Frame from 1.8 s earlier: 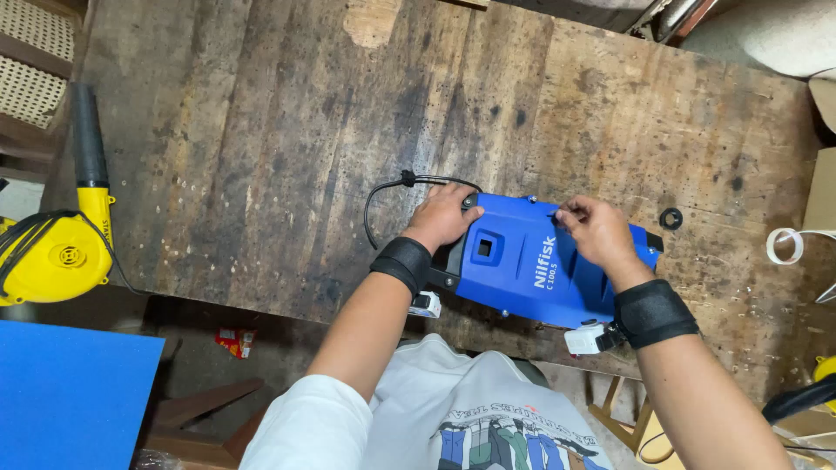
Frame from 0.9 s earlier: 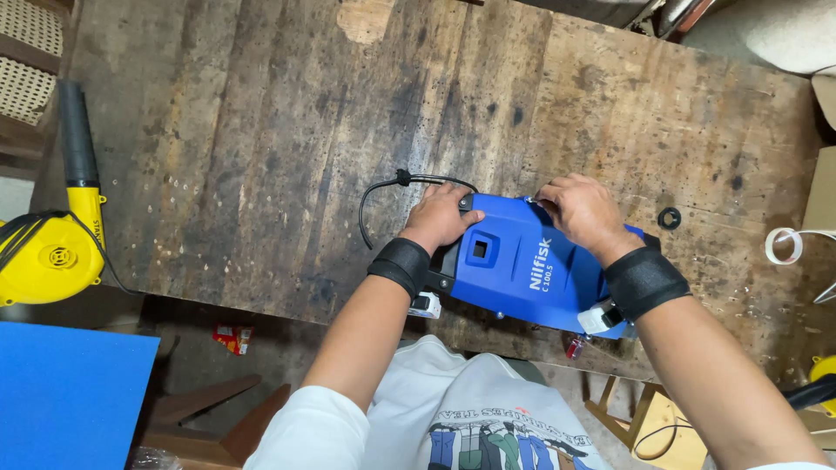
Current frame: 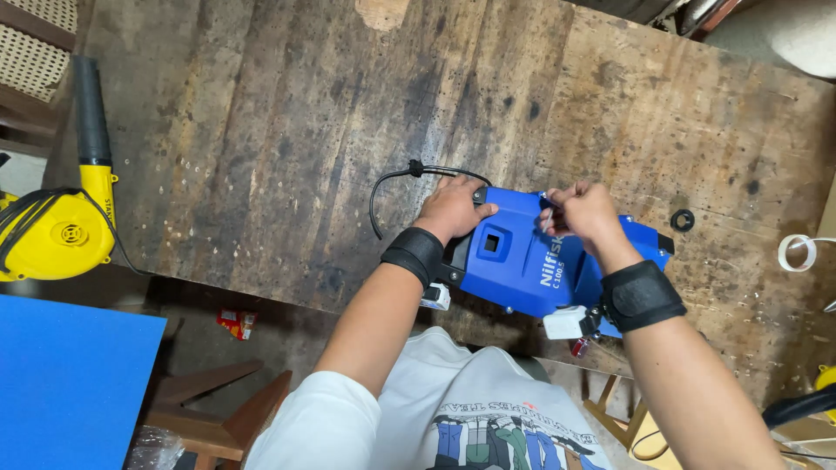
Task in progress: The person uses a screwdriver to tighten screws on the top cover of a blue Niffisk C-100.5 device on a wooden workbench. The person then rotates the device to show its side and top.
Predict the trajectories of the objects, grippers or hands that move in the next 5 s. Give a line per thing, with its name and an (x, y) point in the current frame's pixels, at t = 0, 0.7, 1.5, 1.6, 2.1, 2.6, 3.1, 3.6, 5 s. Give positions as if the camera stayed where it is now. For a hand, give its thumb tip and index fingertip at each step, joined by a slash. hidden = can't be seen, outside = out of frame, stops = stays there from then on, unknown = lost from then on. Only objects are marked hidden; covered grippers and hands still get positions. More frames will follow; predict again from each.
small metal L-shaped hex key: (542, 215) (564, 198) (558, 198) (558, 198) (550, 205) (557, 210) (553, 201) stops
right hand: (550, 190)/(549, 205) (561, 198)/(564, 190) (560, 201)/(562, 188) (559, 203)/(560, 190) (550, 200)/(556, 196) (556, 208)/(566, 204) (556, 206)/(558, 200) (558, 202)/(552, 189) (549, 196)/(551, 189)

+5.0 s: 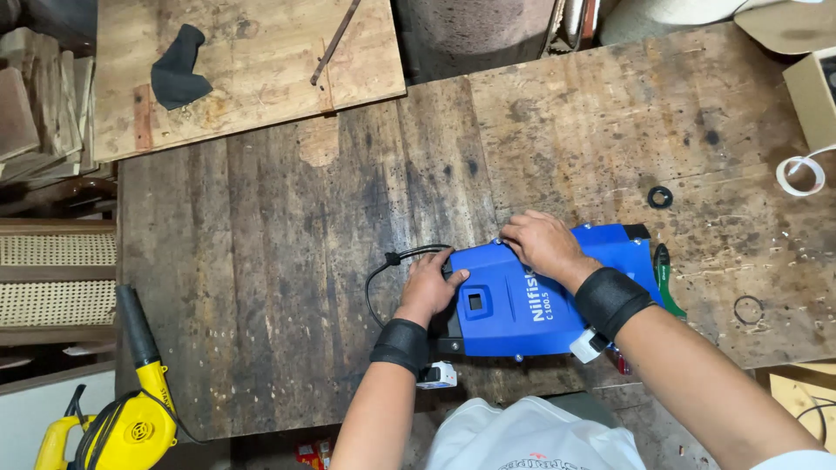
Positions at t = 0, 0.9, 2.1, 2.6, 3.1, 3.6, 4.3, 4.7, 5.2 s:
small metal L-shaped hex key: (507, 244) (503, 263) (507, 242) (502, 252) (509, 247) (503, 242) (502, 248) (501, 261) (515, 243)
right hand: (504, 245)/(505, 238) (497, 249)/(504, 254) (504, 245)/(506, 238) (498, 244)/(507, 241) (504, 243)/(506, 234) (501, 242)/(504, 235) (495, 245)/(503, 239) (492, 239)/(500, 257) (506, 239)/(514, 234)

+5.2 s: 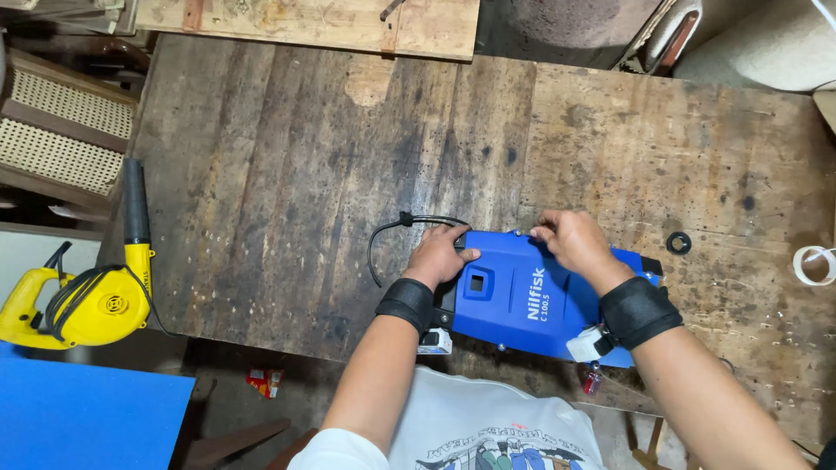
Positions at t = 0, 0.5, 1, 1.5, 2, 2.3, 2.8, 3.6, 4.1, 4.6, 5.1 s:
small metal L-shaped hex key: (538, 238) (529, 236) (526, 239) (519, 252) (534, 235) (530, 237) (531, 241) (519, 253) (534, 235) (531, 236) (527, 237)
right hand: (532, 231)/(540, 229) (527, 237)/(528, 230) (525, 239)/(531, 234) (524, 224)/(532, 238) (530, 235)/(532, 227) (537, 239)/(529, 233) (528, 240)/(528, 230) (522, 234)/(524, 244) (530, 235)/(530, 226) (526, 234)/(532, 229) (539, 240)/(528, 233)

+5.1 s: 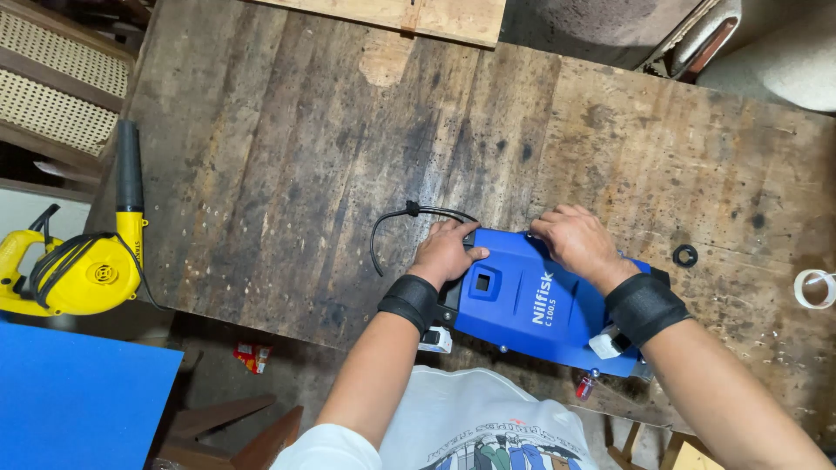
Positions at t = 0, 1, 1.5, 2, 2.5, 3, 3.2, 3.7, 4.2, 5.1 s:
small metal L-shaped hex key: (536, 238) (528, 256) (553, 230) (535, 238) (529, 257) (546, 233) (548, 233) (538, 235) (536, 241) (545, 235)
right hand: (547, 242)/(537, 233) (522, 237)/(535, 241) (548, 230)/(553, 225) (542, 241)/(535, 232) (523, 237)/(535, 246) (541, 231)/(544, 223) (547, 235)/(545, 224) (543, 238)/(537, 230) (538, 240)/(536, 234) (538, 235)/(542, 229)

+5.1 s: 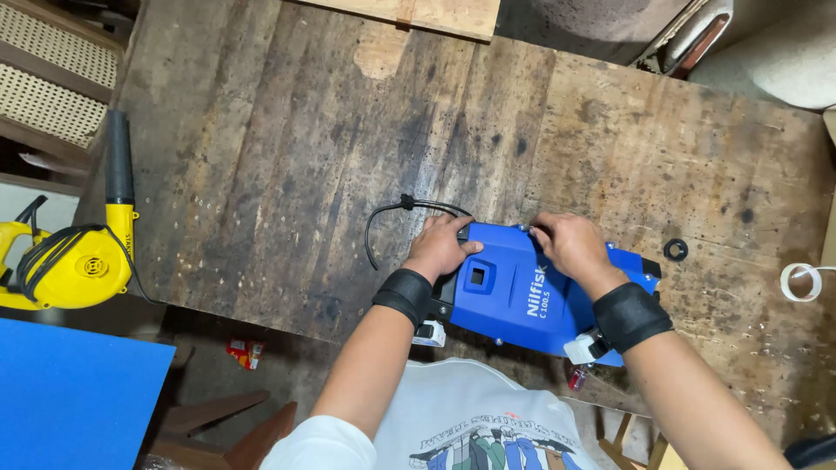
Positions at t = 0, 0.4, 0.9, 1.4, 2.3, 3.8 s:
small metal L-shaped hex key: (537, 231) (531, 230) (527, 235) (514, 253) (530, 232) (531, 232)
right hand: (531, 231)/(534, 225) (529, 230)/(533, 223) (525, 232)/(530, 226) (518, 231)/(518, 249) (528, 234)/(530, 229) (532, 237)/(530, 228)

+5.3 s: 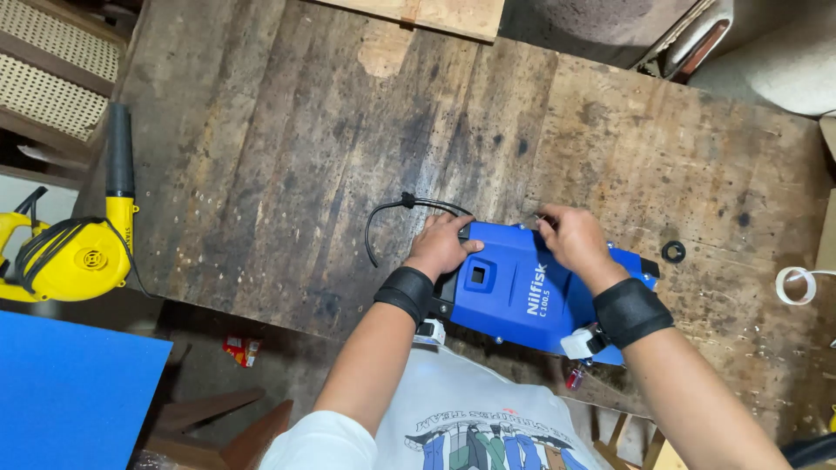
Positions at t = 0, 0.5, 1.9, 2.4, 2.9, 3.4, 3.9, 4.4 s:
small metal L-shaped hex key: (545, 219) (534, 229) (541, 222) (534, 230) (526, 236) (519, 248) (538, 230) (527, 237)
right hand: (539, 222)/(538, 212) (530, 230)/(533, 226) (541, 222)/(545, 217) (533, 234)/(533, 225) (524, 232)/(531, 228) (518, 226)/(521, 238) (535, 233)/(538, 226) (528, 235)/(532, 228)

